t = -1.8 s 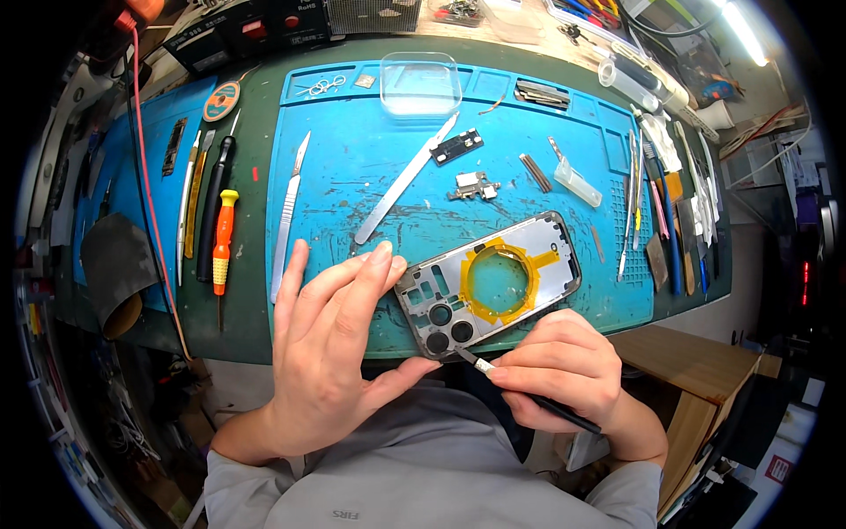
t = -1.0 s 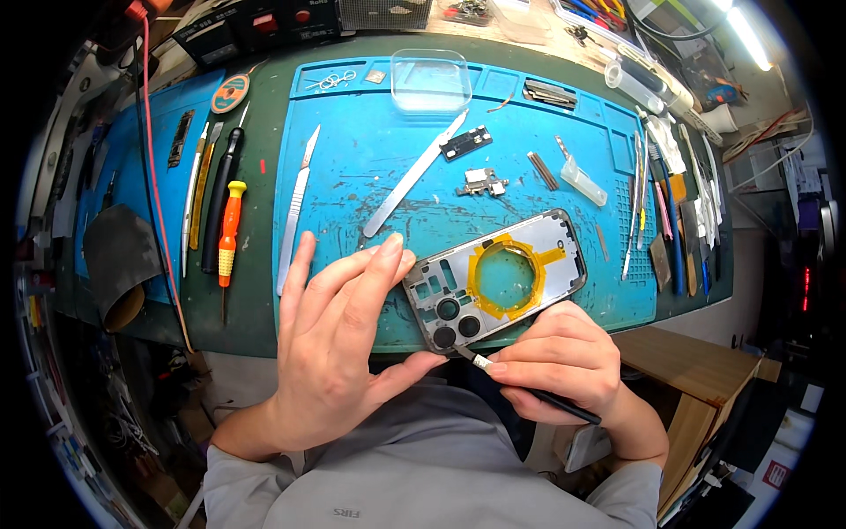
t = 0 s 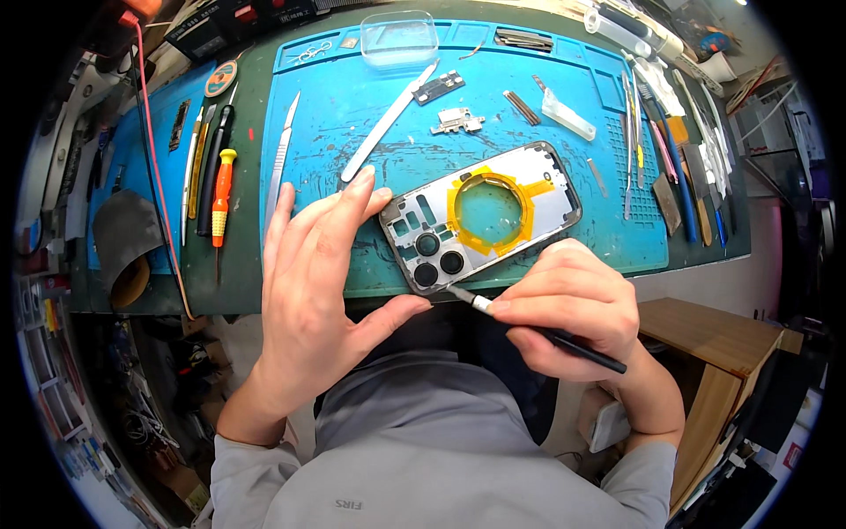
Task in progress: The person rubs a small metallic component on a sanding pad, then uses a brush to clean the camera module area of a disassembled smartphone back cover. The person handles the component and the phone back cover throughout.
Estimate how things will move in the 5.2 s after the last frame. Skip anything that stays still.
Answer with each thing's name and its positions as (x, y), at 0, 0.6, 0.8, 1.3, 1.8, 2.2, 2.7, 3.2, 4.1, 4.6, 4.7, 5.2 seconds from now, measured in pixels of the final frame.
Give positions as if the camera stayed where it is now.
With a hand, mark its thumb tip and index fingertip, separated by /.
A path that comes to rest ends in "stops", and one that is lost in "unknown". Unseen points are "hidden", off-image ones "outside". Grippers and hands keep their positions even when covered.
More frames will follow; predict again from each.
smartphone back cover with yellow tape ring: (481, 216) (480, 215) (479, 214) (480, 211) (475, 207) (471, 206) (463, 208) (472, 210) (479, 213) (477, 214) (477, 213) (480, 219)
black-handled scraper knife with white collar: (537, 328) (518, 330) (516, 329) (524, 321) (519, 321) (513, 326) (502, 347) (503, 365) (524, 348) (520, 340) (523, 340) (533, 343)
left hand: (413, 299)/(372, 171) (418, 298)/(371, 164) (416, 296)/(371, 164) (409, 291)/(362, 161) (406, 290)/(355, 158) (403, 291)/(343, 156) (400, 296)/(330, 158) (404, 298)/(346, 159) (410, 293)/(362, 157) (409, 297)/(353, 162) (408, 298)/(351, 163) (414, 307)/(359, 166)
right hand: (509, 332)/(496, 310) (488, 332)/(474, 308) (486, 330)/(471, 309) (497, 320)/(487, 297) (494, 318)/(478, 300) (488, 318)/(478, 299) (471, 327)/(472, 308) (477, 340)/(480, 313) (501, 333)/(500, 308) (493, 326)/(493, 294) (497, 325)/(495, 292) (503, 327)/(498, 297)

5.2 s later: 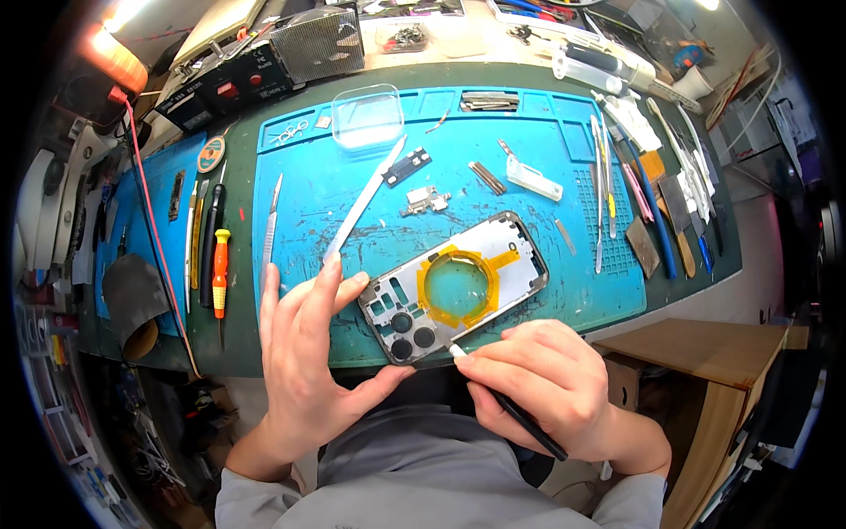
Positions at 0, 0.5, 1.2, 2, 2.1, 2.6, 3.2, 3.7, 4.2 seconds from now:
smartphone back cover with yellow tape ring: (453, 288) (455, 294) (456, 296) (454, 294) (451, 294) (441, 288) (428, 328) (456, 280) (455, 291)
black-handled scraper knife with white collar: (505, 399) (512, 402) (518, 389) (513, 405) (513, 405) (537, 398) (562, 390) (601, 374) (593, 352)
left hand: (400, 367)/(336, 252) (404, 375)/(339, 262) (414, 383)/(345, 265) (418, 378)/(372, 269) (419, 380)/(370, 267) (426, 378)/(357, 273) (415, 427)/(424, 412) (506, 346)/(514, 329) (499, 358)/(484, 242)
right hand: (479, 385)/(469, 362) (486, 388)/(471, 363) (495, 378)/(474, 358) (497, 397)/(470, 383) (496, 396)/(468, 383) (514, 394)/(499, 379) (538, 384)/(538, 363) (575, 366)/(583, 344) (568, 343)/(570, 322)

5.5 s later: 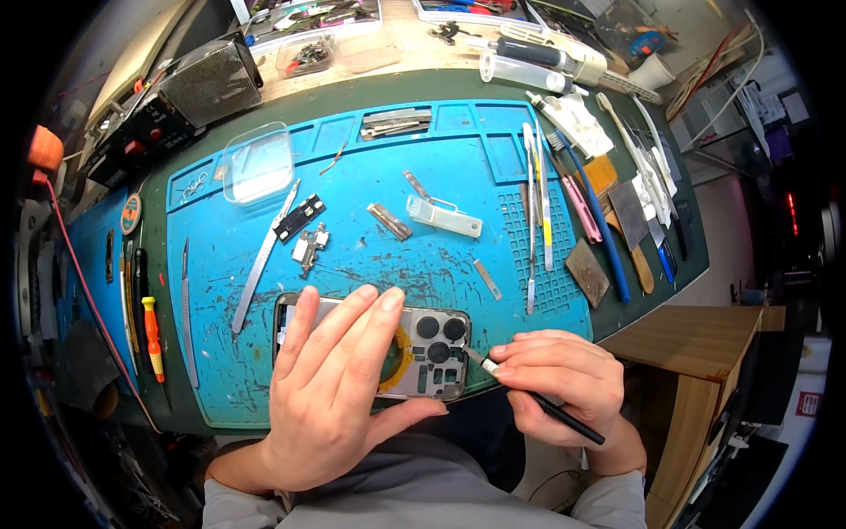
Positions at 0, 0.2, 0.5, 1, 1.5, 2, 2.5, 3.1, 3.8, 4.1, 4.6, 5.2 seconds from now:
black-handled scraper knife with white collar: (535, 395) (530, 397) (531, 393) (527, 389) (523, 387) (520, 382) (523, 378) (521, 378) (531, 377) (535, 376) (529, 378) (513, 386)
right hand: (508, 389)/(499, 373) (506, 387)/(495, 372) (502, 384)/(496, 369) (497, 383)/(493, 365) (490, 381)/(487, 361) (491, 375)/(484, 354) (504, 370)/(487, 350) (506, 369)/(491, 350) (515, 372)/(497, 351) (518, 370)/(500, 349) (508, 373)/(492, 351) (489, 375)/(481, 356)

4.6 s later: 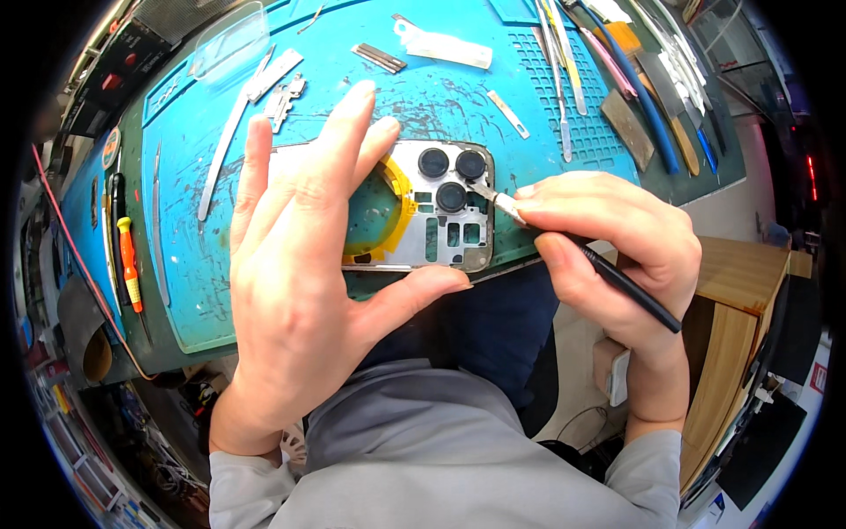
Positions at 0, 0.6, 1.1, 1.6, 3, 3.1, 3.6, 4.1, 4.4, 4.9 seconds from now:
smartphone back cover with yellow tape ring: (370, 205) (370, 205) (369, 206) (369, 205) (368, 228) stops
black-handled scraper knife with white collar: (578, 249) (557, 262) (569, 272) (561, 281) (532, 287) (526, 290) (530, 285) (528, 282) (528, 282) (512, 296)
left hand: (451, 288)/(372, 107) (453, 284)/(375, 102) (455, 285)/(368, 103) (454, 290)/(361, 99) (426, 311)/(351, 117) (427, 311)/(352, 115) (426, 314)/(348, 112) (421, 314)/(341, 110) (423, 312)/(343, 108) (427, 311)/(344, 107)
right hand: (548, 246)/(524, 208) (523, 254)/(511, 215) (532, 260)/(529, 222) (542, 253)/(527, 221) (493, 273)/(480, 235) (490, 276)/(477, 238) (494, 275)/(480, 237) (491, 270)/(477, 231) (490, 272)/(479, 232) (474, 276)/(470, 243)

